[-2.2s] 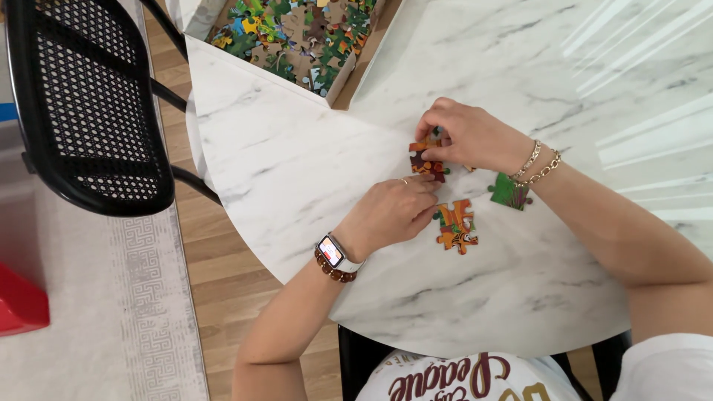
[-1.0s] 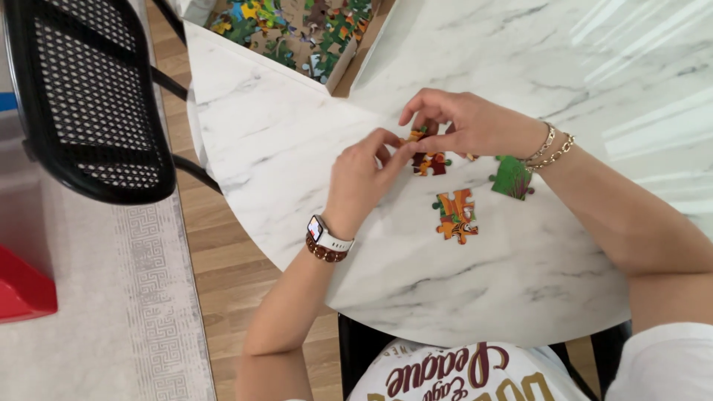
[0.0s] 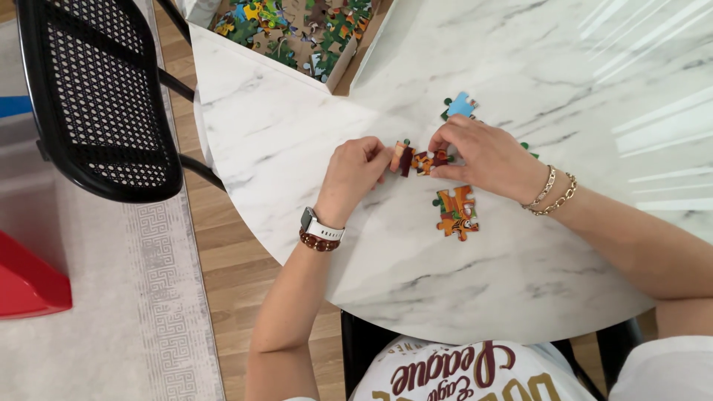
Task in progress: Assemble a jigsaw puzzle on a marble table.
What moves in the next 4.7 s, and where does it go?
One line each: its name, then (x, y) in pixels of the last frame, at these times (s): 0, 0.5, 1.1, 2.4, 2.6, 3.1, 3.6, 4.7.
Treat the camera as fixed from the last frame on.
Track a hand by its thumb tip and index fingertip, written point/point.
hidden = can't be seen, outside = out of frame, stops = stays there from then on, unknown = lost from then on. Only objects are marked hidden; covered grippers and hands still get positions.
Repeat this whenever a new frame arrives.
orange and maroon lion mane-and-chest puzzle piece: (402, 158) (410, 135) (418, 133) (431, 172) (432, 167) (433, 167) (424, 174) (430, 171)
orange lion legs and tiger puzzle section: (457, 213) (457, 213) (457, 213) (457, 213) (457, 213) (457, 213) (457, 213) (441, 216)
left hand: (392, 149)/(386, 167) (393, 136)/(397, 149) (396, 139)/(405, 147) (413, 169)/(417, 146) (415, 169)/(421, 143) (415, 166)/(423, 144) (398, 169)/(417, 150) (418, 186)/(410, 169)
right hand: (434, 176)/(440, 151) (439, 137)/(435, 128) (442, 128)/(436, 127) (442, 163)/(441, 152) (439, 199)/(429, 179) (439, 201)/(434, 174) (440, 214)/(439, 169) (453, 217)/(459, 186)

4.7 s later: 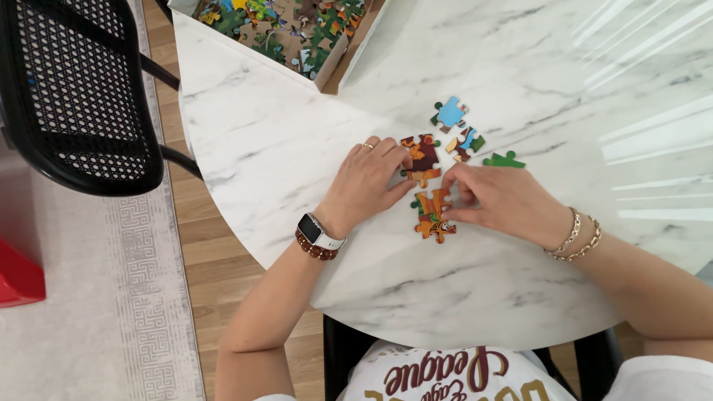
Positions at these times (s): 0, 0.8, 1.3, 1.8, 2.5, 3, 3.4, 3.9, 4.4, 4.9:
orange lion legs and tiger puzzle section: (433, 215) (425, 199) (426, 198) (424, 196) (433, 203) stops
left hand: (412, 183)/(404, 165) (412, 175)/(411, 171) (416, 180)/(411, 170) (414, 177)/(411, 170) (407, 178)/(427, 148) (410, 175)/(431, 144) (400, 181)/(432, 144) (402, 186)/(427, 140) (407, 182)/(426, 136) (404, 182)/(430, 143)
right hand: (445, 216)/(452, 184) (437, 200)/(446, 176) (439, 194)/(445, 173) (442, 210)/(438, 197) (437, 249)/(429, 202) (434, 258)/(430, 199) (432, 260)/(429, 202) (431, 260)/(426, 202) (423, 266)/(429, 193) (439, 270)/(457, 187)

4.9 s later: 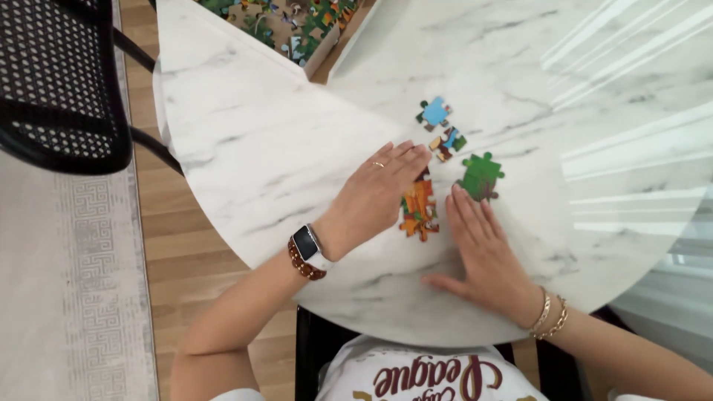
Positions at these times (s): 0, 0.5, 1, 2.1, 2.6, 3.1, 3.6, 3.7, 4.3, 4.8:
blue, brown and cream puzzle piece: (448, 143) (448, 143) (448, 143) (456, 143) (484, 120) (487, 122) stops
dark green leafy puzzle piece: hidden hidden hidden hidden hidden hidden hidden hidden (351, 37) (418, 105)
left hand: (394, 192)/(423, 155) (429, 247)/(426, 204) (408, 260)/(389, 212) (409, 220)/(383, 165) (414, 224)/(388, 168) (415, 230)/(382, 175) (422, 243)/(388, 185) (423, 246)/(390, 187) (424, 245)/(391, 185) (433, 240)/(399, 181)
right hand: (423, 283)/(447, 201) (426, 279)/(438, 212) (459, 246)/(483, 183) (452, 212)/(454, 157) (473, 183)/(477, 133) (396, 112)/(388, 50) (369, 12)/outside (372, 19)/outside (378, 18)/(381, 24) (424, 87)/(421, 88)

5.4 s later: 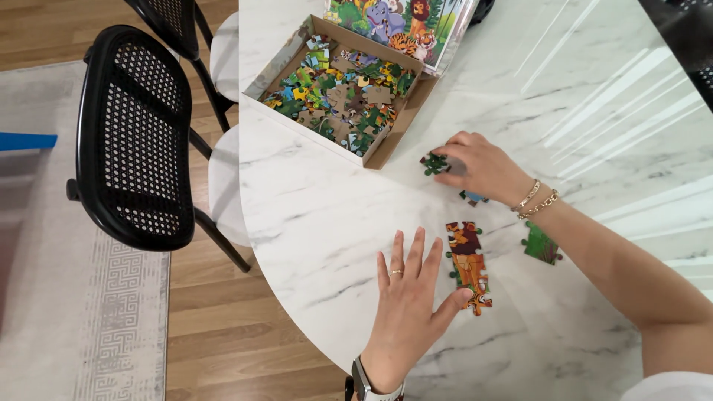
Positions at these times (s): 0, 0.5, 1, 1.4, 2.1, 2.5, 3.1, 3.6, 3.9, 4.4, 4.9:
dark green leafy puzzle piece: (435, 164) (439, 159) (430, 153) (439, 173) (476, 220) (476, 220) (472, 216) (473, 212) (483, 227) stops
left hand: (471, 294)/(435, 240) (470, 294)/(436, 243) (464, 289)/(431, 235) (460, 285)/(427, 234) (462, 297)/(432, 242) (463, 297)/(434, 245) (464, 297)/(435, 242) (464, 297)/(435, 242) (469, 301)/(439, 246) (478, 316)/(447, 257) (478, 321)/(447, 261)
right hand: (437, 181)/(435, 156) (448, 121)/(449, 108) (437, 167)/(445, 149) (455, 172)/(451, 163) (491, 215)/(484, 211) (491, 217)/(486, 213) (484, 218)/(482, 207) (474, 234)/(465, 219) (458, 176)/(450, 149) (385, 111)/(391, 90) (381, 111)/(389, 93)

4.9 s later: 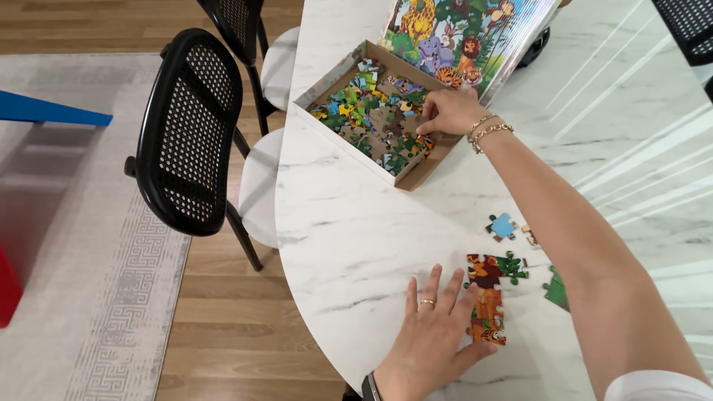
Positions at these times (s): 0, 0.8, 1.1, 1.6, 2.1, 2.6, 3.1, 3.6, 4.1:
green, gray and maroon puzzle piece: hidden (476, 254) (478, 269) (505, 249) (499, 221) (478, 234) (480, 233) (475, 234) (480, 241)
left hand: (496, 348)/(471, 286) (468, 287)/(457, 278) (460, 274)/(455, 274) (476, 289)/(467, 281) (474, 300)/(467, 286) (480, 324)/(473, 284) (484, 327)/(472, 283) (484, 324)/(473, 278) (491, 314)/(484, 283)
right hand: (419, 134)/(429, 118) (487, 254)/(494, 255) (499, 274)/(500, 258) (513, 245)/(507, 241) (508, 227)/(493, 211) (485, 232)/(480, 223) (483, 241)/(480, 227) (491, 255)/(478, 245) (496, 252)/(484, 235)

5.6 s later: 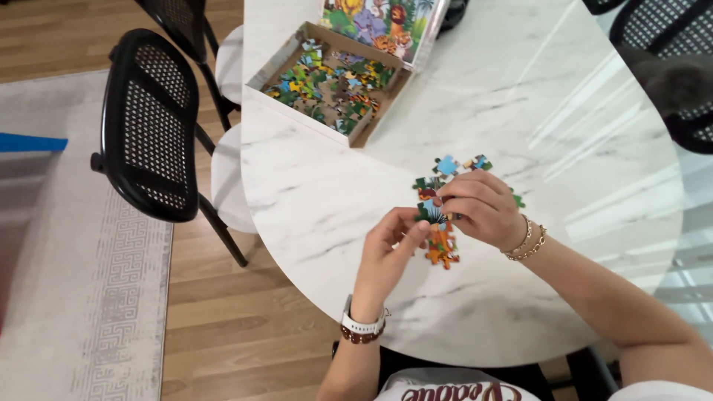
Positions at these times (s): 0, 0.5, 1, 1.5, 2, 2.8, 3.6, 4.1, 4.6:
blue zebra-striped puzzle piece: (433, 211) (423, 212) (503, 135) (475, 162) hidden hidden (487, 155) (487, 155) hidden
dark brown and green puzzle piece: hidden hidden hidden hidden hidden (347, 91) (408, 170) (409, 164) (413, 169)
left hand: (424, 226)/(425, 219) (411, 223)/(415, 221) (415, 225)/(416, 220) (421, 227)/(420, 220) (428, 228)/(426, 222) (425, 233)/(426, 227) (404, 218)/(397, 204) (378, 148)/(372, 147) (318, 108)/(320, 90)
right hand: (441, 202)/(447, 205) (446, 221)/(441, 214) (525, 131)/(519, 136) (488, 153)/(489, 156) (446, 155)/(444, 142) (346, 98)/(353, 83) (419, 165)/(415, 160) (420, 159)/(418, 153) (397, 89)/(398, 82)

